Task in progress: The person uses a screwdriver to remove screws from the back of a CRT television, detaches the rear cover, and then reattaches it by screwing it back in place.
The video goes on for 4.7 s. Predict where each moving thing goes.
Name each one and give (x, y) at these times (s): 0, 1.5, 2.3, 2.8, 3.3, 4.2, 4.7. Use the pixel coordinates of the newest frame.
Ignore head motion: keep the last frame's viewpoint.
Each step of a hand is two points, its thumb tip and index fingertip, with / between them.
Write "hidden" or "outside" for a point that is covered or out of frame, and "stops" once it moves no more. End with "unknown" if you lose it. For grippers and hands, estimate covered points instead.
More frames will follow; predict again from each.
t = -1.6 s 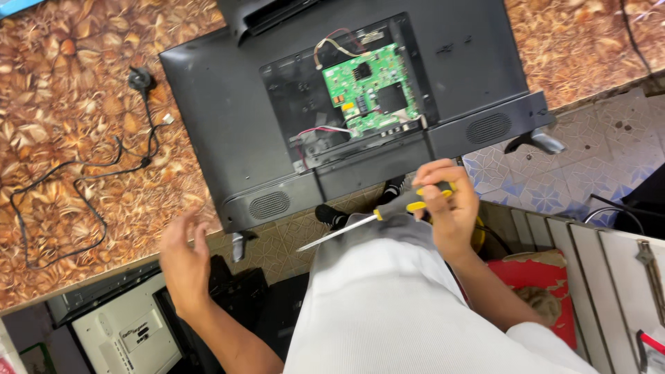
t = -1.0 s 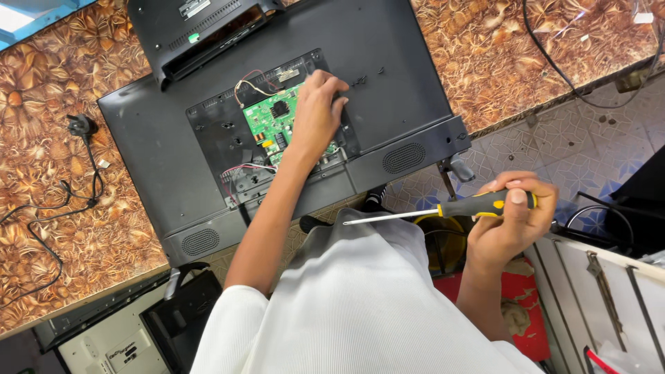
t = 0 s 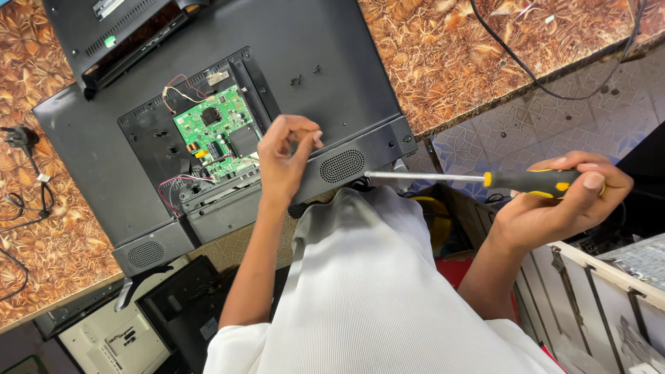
yellow and black screwdriver: (488, 180) (461, 174) (451, 175) (437, 177) (452, 167) (524, 166) (467, 156)
small screw: (318, 135) (345, 153) (346, 150) (345, 148) (353, 149) (406, 137) (392, 145)
left hand: (318, 131)/(316, 131) (350, 159)/(343, 153) (345, 154)/(343, 149) (343, 153)/(339, 151) (350, 152)/(349, 147) (373, 178)/(357, 136) (361, 177)/(352, 128)
right hand: (595, 176)/(581, 177) (563, 186)/(556, 182) (547, 190)/(546, 185) (496, 204)/(530, 191) (514, 168)/(534, 170) (625, 176)/(649, 178) (507, 149)/(537, 144)

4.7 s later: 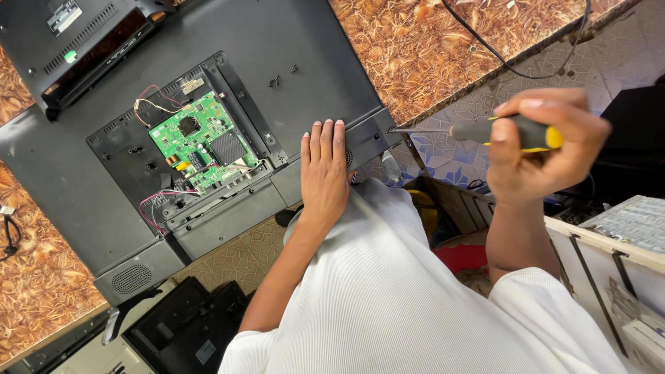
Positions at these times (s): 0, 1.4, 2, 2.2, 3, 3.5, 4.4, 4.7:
yellow and black screwdriver: (468, 132) (412, 128) (401, 132) (408, 130) (413, 126) (409, 132) stops
small screw: (391, 130) (378, 134) stops
left hand: (352, 173)/(340, 123) (341, 155)/(347, 121) stops
right hand: (507, 120)/(536, 112) (417, 130)/(445, 128) (420, 152)/(404, 113) (421, 141)/(416, 104) (422, 163)/(384, 123) (426, 146)/(419, 136) (454, 152)/(394, 138) (431, 168)/(402, 130)

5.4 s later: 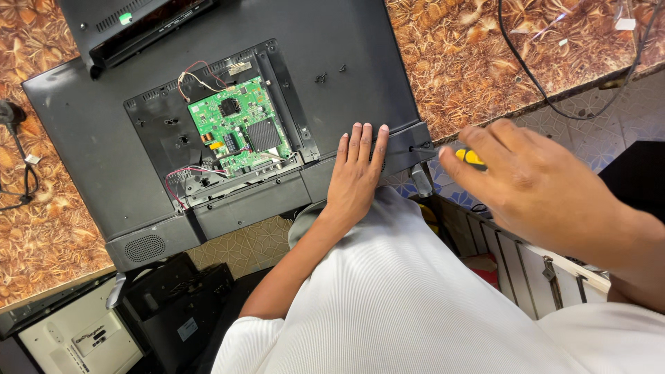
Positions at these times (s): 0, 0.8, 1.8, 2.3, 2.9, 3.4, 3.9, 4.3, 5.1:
yellow and black screwdriver: (457, 155) (450, 155) (480, 120) (487, 111) (455, 98) (451, 95) (444, 98) (439, 93) (423, 96)
black flat-screen television: (223, 112) (223, 112) (223, 112) (223, 112) (240, 118) (232, 134) (234, 134) (235, 131) (238, 124)
left hand: (370, 161)/(384, 128) (370, 162)/(385, 128) (373, 175)/(383, 132) (338, 203)/(332, 183) (261, 231)/(258, 223) (208, 247)/(163, 215) (210, 250)/(176, 218) (211, 250)/(176, 215) unknown
right hand: (483, 170)/(456, 154) (460, 166)/(464, 145) unknown

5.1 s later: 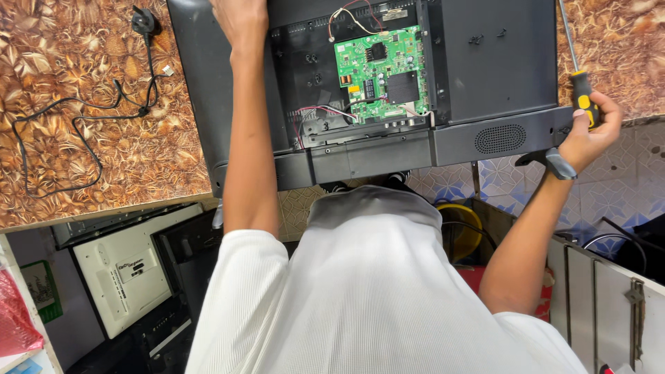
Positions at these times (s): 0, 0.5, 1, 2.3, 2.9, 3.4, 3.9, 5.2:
black plastic rear cover: hidden hidden outside (299, 1) (297, 14) stops
black power cord with plug: (83, 116) (83, 116) (83, 116) (83, 116) (83, 116) (83, 116) (91, 116) (145, 125)
right hand: (581, 114)/(594, 95) (585, 115)/(596, 98) (586, 116)/(595, 99) (572, 109)/(570, 94) (296, 150)/(286, 139) (293, 169)/(283, 162) (336, 165)/(325, 158) (364, 109)/(357, 99)

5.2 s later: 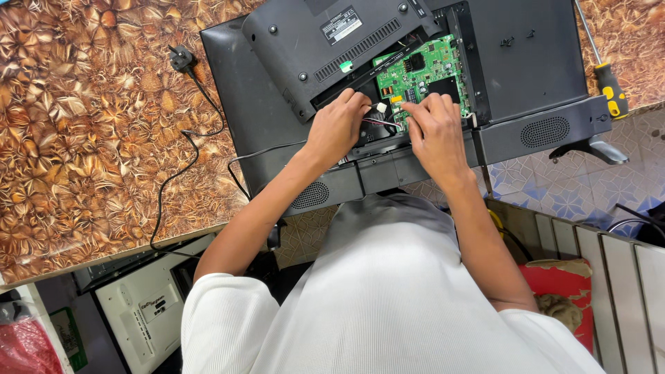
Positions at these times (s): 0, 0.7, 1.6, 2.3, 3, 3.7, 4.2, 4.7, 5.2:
black plastic rear cover: (335, 37) (335, 37) (335, 37) (335, 37) (335, 37) (335, 37) (335, 37) (343, 41) (364, 30)
left hand: (367, 110)/(366, 108) (382, 114)/(380, 113) (384, 118)/(381, 114) (383, 116)/(383, 111) (397, 115)/(395, 110) (396, 116)/(393, 115) (398, 120)/(394, 118) (288, 101)/(267, 92) (304, 108)/(283, 83)
right hand: (409, 117)/(403, 108) (404, 118)/(407, 116) (413, 112)/(408, 102) (413, 112)/(408, 103) (418, 114)/(416, 104) (424, 111)/(421, 101) (424, 112)/(424, 101) (408, 15)/outside (440, 3)/(454, 11)

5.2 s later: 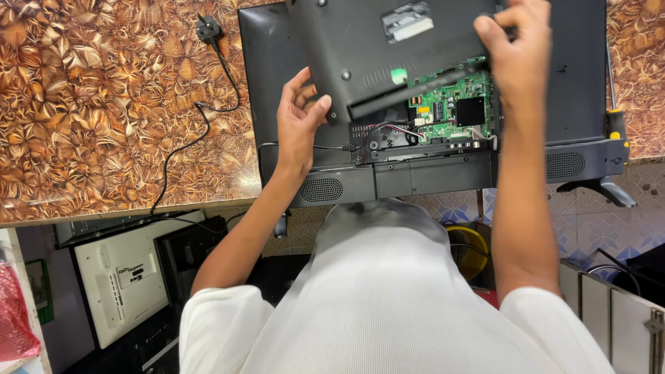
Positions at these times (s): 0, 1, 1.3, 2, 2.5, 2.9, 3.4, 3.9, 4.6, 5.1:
black plastic rear cover: (400, 33) (469, 102) (477, 84) (478, 76) (473, 78) (436, 88) (441, 89) (423, 89) (429, 84) (430, 84)
black power cord with plug: (204, 130) (199, 136) (200, 144) (203, 147) (206, 148) (210, 135) stops
left hand: (328, 98)/(310, 71) (359, 155)/(352, 149) (356, 147)/(356, 143) (337, 145)/(355, 148) (366, 147)/(358, 139) (380, 136)/(350, 145) (377, 139)/(342, 140) (365, 139)/(343, 135) (367, 138)/(350, 110) (364, 139)/(343, 100)
right hand: (478, 21)/(490, 31) (555, 105)/(545, 102) (571, 83)/(560, 83) (564, 76)/(559, 82) (563, 76)/(554, 74) (559, 70)/(547, 72) (542, 84)/(534, 90) (512, 90)/(516, 79) stops

